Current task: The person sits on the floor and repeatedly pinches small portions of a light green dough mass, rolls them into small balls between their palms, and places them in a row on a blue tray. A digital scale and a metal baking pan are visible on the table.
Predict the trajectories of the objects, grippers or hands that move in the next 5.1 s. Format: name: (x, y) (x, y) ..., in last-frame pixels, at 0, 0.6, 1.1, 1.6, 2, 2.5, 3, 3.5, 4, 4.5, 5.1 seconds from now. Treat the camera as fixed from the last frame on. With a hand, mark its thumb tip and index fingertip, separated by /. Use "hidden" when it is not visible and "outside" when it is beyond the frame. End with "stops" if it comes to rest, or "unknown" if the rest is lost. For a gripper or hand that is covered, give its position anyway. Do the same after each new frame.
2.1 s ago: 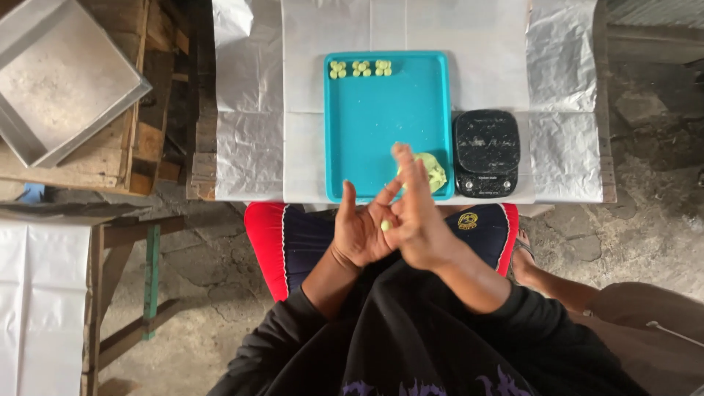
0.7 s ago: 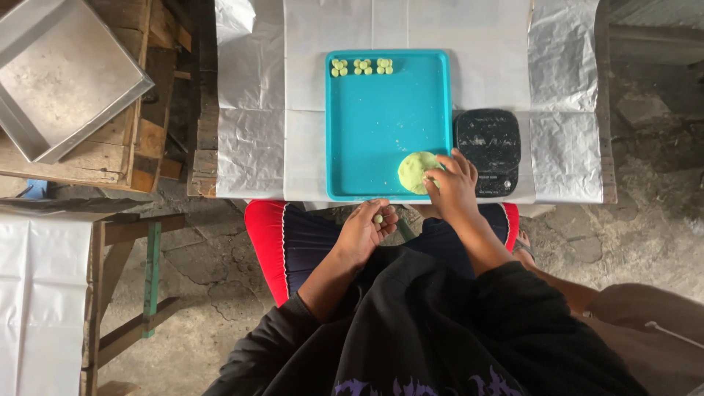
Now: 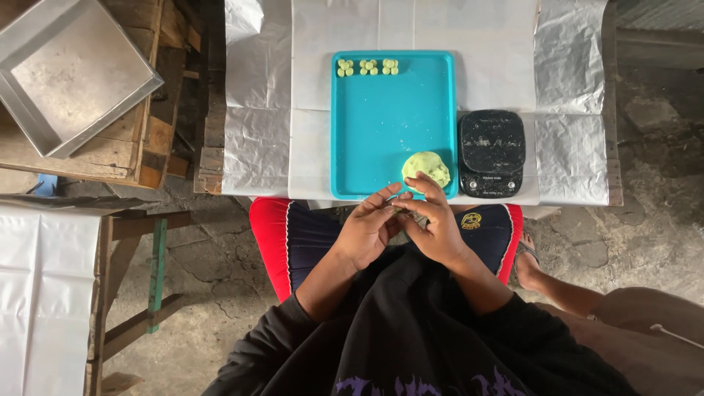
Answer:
small light green dough ball: (377, 215) (373, 212) (375, 214) hidden hidden hidden hidden hidden (381, 227) (383, 145) (409, 64)
left hand: (393, 209)/(399, 184) (369, 209)/(377, 192) (369, 209)/(379, 195) (375, 211)/(403, 181) (370, 199)/(396, 167) (364, 212)/(379, 165) (361, 217)/(406, 160) (356, 180)/(395, 161) (352, 175)/(416, 162) (351, 172)/(379, 173) (364, 210)/(374, 211)
right hand: (398, 213)/(392, 202) (425, 184)/(426, 173) (436, 176)/(430, 172) (377, 299)/(375, 205) (367, 281)/(378, 185) (357, 308)/(372, 217) (344, 307)/(346, 223) (336, 298)/(347, 214) (411, 204)/(404, 183) (385, 155)/(382, 145) (407, 72)/(411, 63)

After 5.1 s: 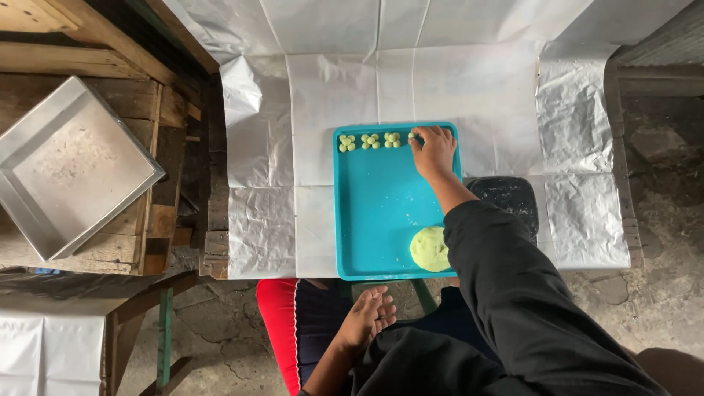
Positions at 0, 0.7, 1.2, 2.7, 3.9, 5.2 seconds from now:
small light green dough ball: hidden hidden hidden hidden (398, 312) (383, 321)
left hand: (377, 293)/(386, 288) (377, 292)/(385, 287) (406, 296)/(409, 290) (422, 291)/(424, 271) (364, 284)/(405, 262) (363, 279)/(395, 279)
right hand: (410, 139)/(413, 129) (411, 139)/(415, 123) (458, 212)/(452, 206) (459, 257)/(458, 247) (388, 365)/(387, 321) (422, 321)/(422, 273)

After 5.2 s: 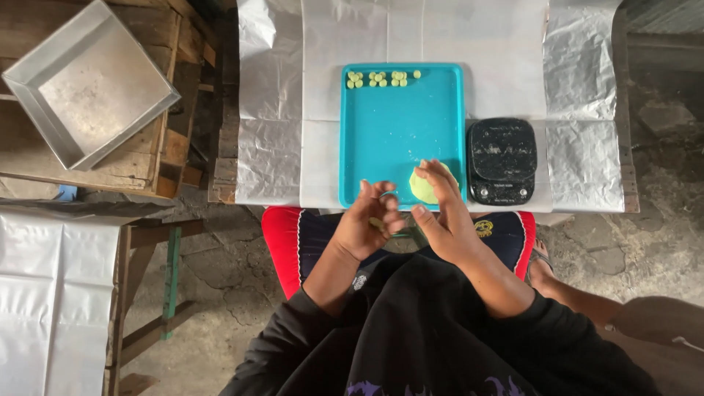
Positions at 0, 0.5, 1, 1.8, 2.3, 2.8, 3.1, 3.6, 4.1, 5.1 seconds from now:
small light green dough ball: (376, 223) hidden hidden (395, 234) (391, 237) (387, 238) (385, 239) (387, 243) (388, 233) hidden
left hand: (359, 181)/(390, 185) (337, 190)/(392, 155) (338, 195)/(386, 164) (354, 183)/(427, 173) (345, 188)/(404, 178) (351, 208)/(396, 183) (358, 196)/(411, 194) (353, 200)/(418, 195) (358, 193)/(413, 188) (345, 227)/(378, 180)
right hand: (412, 207)/(414, 169) (356, 253)/(371, 177) (350, 259)/(378, 182) (445, 222)/(416, 143) (354, 272)/(362, 200) (364, 247)/(384, 181) (436, 183)/(445, 157) (455, 186)/(455, 179) (430, 204)/(431, 193) (360, 280)/(385, 190)

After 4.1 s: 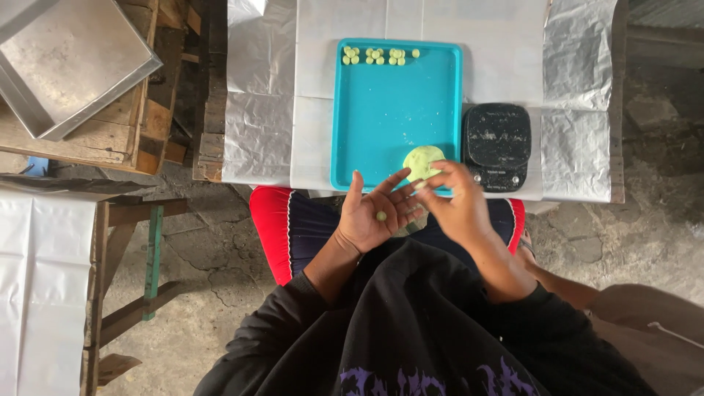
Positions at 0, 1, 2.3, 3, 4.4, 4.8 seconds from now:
small light green dough ball: (382, 216) hidden (391, 164) (414, 53) stops
left hand: (352, 174)/(409, 171) (340, 207)/(375, 160) (358, 141)/(410, 136) (383, 201)/(390, 203) (378, 196)/(385, 203) (378, 197)/(384, 204)
right hand: (425, 188)/(426, 177) (354, 261)/(381, 171) (390, 181)/(388, 165) (410, 66)/(419, 60) (409, 74)/(421, 62) (409, 75)/(421, 63)

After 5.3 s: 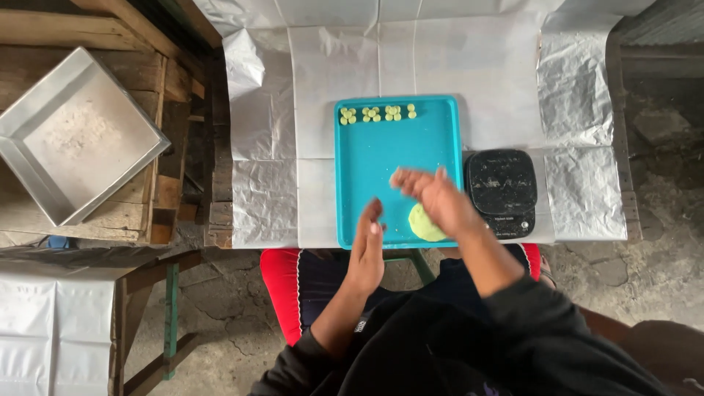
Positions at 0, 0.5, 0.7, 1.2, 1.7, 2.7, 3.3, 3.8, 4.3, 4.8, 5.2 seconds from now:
small light green dough ball: hidden hidden hidden hidden hidden (431, 242) (388, 266) (407, 295) (404, 297) stops
left hand: (376, 224)/(381, 206) (383, 216)/(365, 178) (402, 232)/(387, 192) (403, 233)/(384, 201) (439, 233)/(443, 205) (409, 224)/(428, 204) (354, 239)/(396, 215) (365, 262)/(415, 236) (375, 330)/(388, 267) (360, 238)/(410, 211) (367, 244)/(428, 229)
right hand: (440, 170)/(399, 173) (408, 295)/(385, 235) (399, 234)/(379, 202) (441, 222)/(443, 213) (442, 227)/(445, 228) (445, 254)/(436, 241) (399, 291)/(403, 253) (429, 277)/(418, 217) (440, 302)/(434, 246) (379, 336)/(401, 252) (427, 294)/(432, 220)

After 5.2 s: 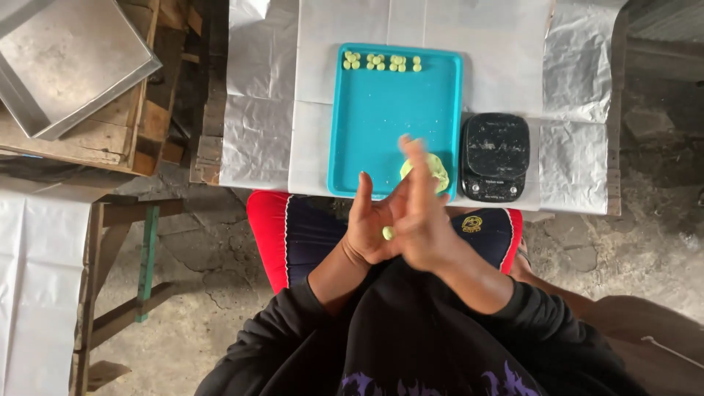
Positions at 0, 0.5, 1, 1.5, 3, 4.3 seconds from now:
small light green dough ball: (388, 233) (388, 217) (388, 200) (416, 114) (423, 57) (425, 53)
left hand: (360, 173)/(423, 164) (345, 159)/(411, 158) (349, 160)/(414, 156) (373, 194)/(396, 201) (378, 201)/(383, 208) (401, 208)/(404, 220)
right hand: (421, 206)/(431, 138) (354, 231)/(373, 163) (394, 203)/(396, 176) (415, 128)/(416, 118) (426, 65)/(427, 58) (439, 168)/(443, 159)

